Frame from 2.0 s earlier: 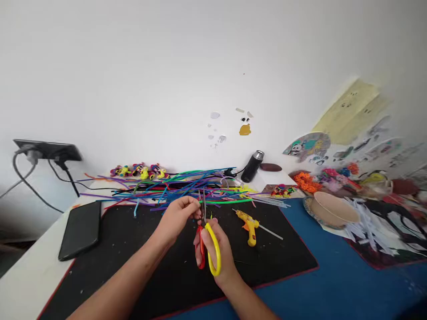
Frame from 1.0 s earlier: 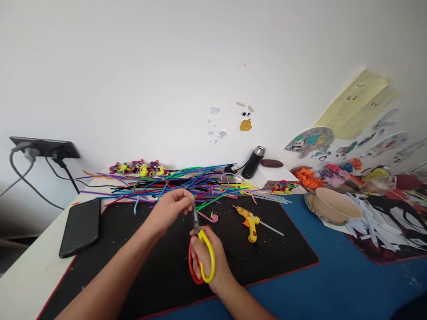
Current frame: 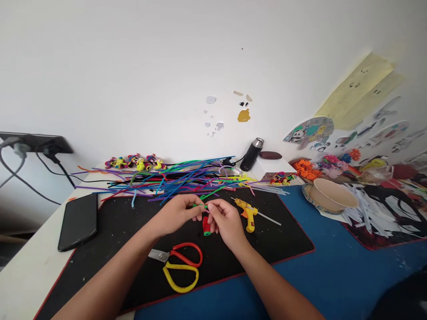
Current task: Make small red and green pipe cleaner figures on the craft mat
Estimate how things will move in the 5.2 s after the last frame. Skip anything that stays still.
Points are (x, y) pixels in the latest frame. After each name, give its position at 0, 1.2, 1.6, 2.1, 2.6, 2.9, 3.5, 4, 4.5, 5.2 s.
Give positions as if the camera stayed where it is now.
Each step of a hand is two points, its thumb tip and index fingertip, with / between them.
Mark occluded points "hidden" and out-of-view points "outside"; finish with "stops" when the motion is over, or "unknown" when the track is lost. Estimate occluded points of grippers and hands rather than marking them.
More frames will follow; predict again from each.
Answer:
short green zigzag pipe cleaner: (202, 207) (200, 206) (207, 205) (212, 201) (210, 206) (211, 206) (210, 205) (212, 207) (213, 206) (216, 205)
left hand: (207, 208)/(203, 214) (203, 207)/(201, 213) (208, 200)/(207, 204) (206, 199)/(204, 205) (209, 205)/(207, 207) (211, 206)/(205, 212) (205, 193)/(208, 203) (212, 206)/(210, 209) (210, 206)/(211, 205) (214, 203)/(208, 211)
right hand: (208, 203)/(206, 209) (204, 205)/(205, 211) (213, 206)/(214, 212) (219, 204)/(220, 208) (215, 207)/(216, 211) (216, 204)/(217, 209) (216, 204)/(216, 210) (215, 206)/(215, 211) (219, 203)/(218, 209) (223, 204)/(221, 208)

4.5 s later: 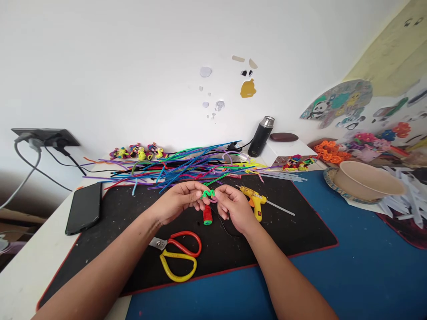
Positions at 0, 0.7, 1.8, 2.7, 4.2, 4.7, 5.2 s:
short green zigzag pipe cleaner: (209, 194) (212, 192) (207, 197) (207, 190) (205, 198) (210, 206) (209, 206)
left hand: (204, 193)/(208, 192) (208, 190)/(204, 199) (210, 196)/(205, 202) (200, 191)/(199, 186) (202, 198)/(200, 202) (209, 199)/(207, 202) (210, 198)/(204, 198)
right hand: (216, 191)/(216, 198) (220, 191)/(219, 195) (211, 194)/(211, 201) (216, 190)/(217, 198) (209, 197)/(207, 200) stops

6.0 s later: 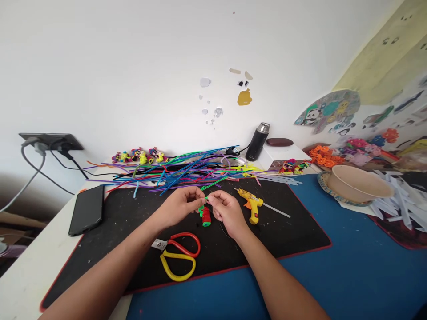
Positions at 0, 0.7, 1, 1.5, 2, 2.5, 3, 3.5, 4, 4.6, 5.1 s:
red and yellow handled scissors: (171, 251) (168, 251) (173, 251) (196, 232) (202, 232) (204, 225) (201, 231) (170, 238) (169, 243) stops
short green zigzag pipe cleaner: (202, 207) (177, 191) (170, 189) (164, 185) (176, 190) (190, 198) (182, 195) (174, 193) (183, 194) (193, 194) (208, 189)
left hand: (209, 200)/(204, 203) (185, 181)/(180, 184) (178, 177)/(174, 179) (173, 171)/(169, 175) (183, 181)/(179, 183) (191, 194)/(190, 195) (184, 205)/(185, 206) (178, 179)/(175, 183) (188, 182)/(184, 185) (196, 187)/(193, 191) (203, 194)/(202, 192)
right hand: (209, 197)/(209, 202) (180, 261)/(175, 248) (177, 265)/(173, 246) (190, 229)/(190, 229) (196, 225)/(189, 223) (191, 217)/(192, 217) (184, 221)/(188, 231) (161, 249)/(164, 236) (185, 207)/(187, 202) (192, 197)/(192, 200) (215, 187)/(215, 193)

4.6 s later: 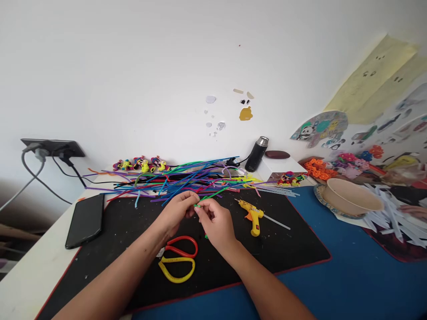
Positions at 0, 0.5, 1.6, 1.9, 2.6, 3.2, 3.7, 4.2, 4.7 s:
short green zigzag pipe cleaner: (198, 205) (213, 200) (211, 203) stops
left hand: (201, 198)/(197, 202) (209, 205)/(206, 203) (207, 203)/(205, 201) (203, 204)/(206, 205) (204, 206)/(208, 208) (204, 206)/(205, 209) (203, 204)/(205, 206) (203, 205)/(204, 204) (205, 209)/(207, 205)
right hand: (197, 208)/(197, 211) (220, 198)/(219, 204) (216, 202)/(217, 209) (215, 203)/(217, 211) (213, 206)/(213, 211) (212, 206)/(212, 211) (211, 206)/(209, 212) (215, 202)/(215, 209) (215, 203)/(214, 211)

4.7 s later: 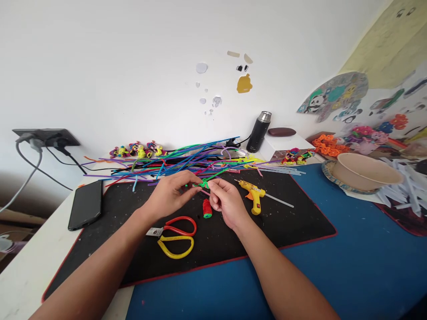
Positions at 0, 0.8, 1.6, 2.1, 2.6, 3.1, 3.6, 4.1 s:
left hand: (199, 188)/(202, 185) (202, 182)/(196, 187) (199, 181)/(196, 189) (201, 181)/(197, 189) (203, 186)/(198, 195) (203, 188)/(199, 192) (202, 188)/(201, 190) (199, 181)/(195, 187)

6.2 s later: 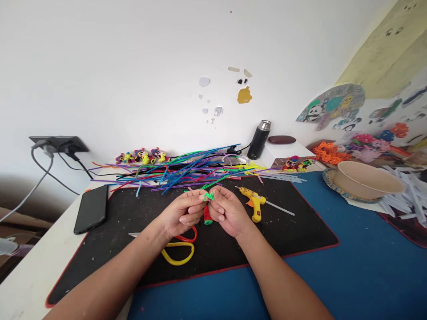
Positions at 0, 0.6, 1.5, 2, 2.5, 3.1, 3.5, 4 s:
short green zigzag pipe cleaner: (209, 196) (206, 193) (208, 192) (208, 190) (208, 189) (213, 190) (217, 190) (213, 184)
left hand: (205, 197)/(204, 199) (202, 190)/(204, 194) (204, 191)/(198, 198) (200, 191)/(202, 193) (199, 189)/(203, 194) (208, 189)/(203, 204) (214, 189)/(210, 199) (207, 173)/(213, 182)
right hand: (214, 191)/(212, 198) (212, 190)/(214, 199) (214, 190)/(214, 199) (214, 189)/(220, 202) (215, 188)/(219, 201) (220, 189)/(217, 198) (223, 188)/(221, 198) (222, 181)/(219, 193)

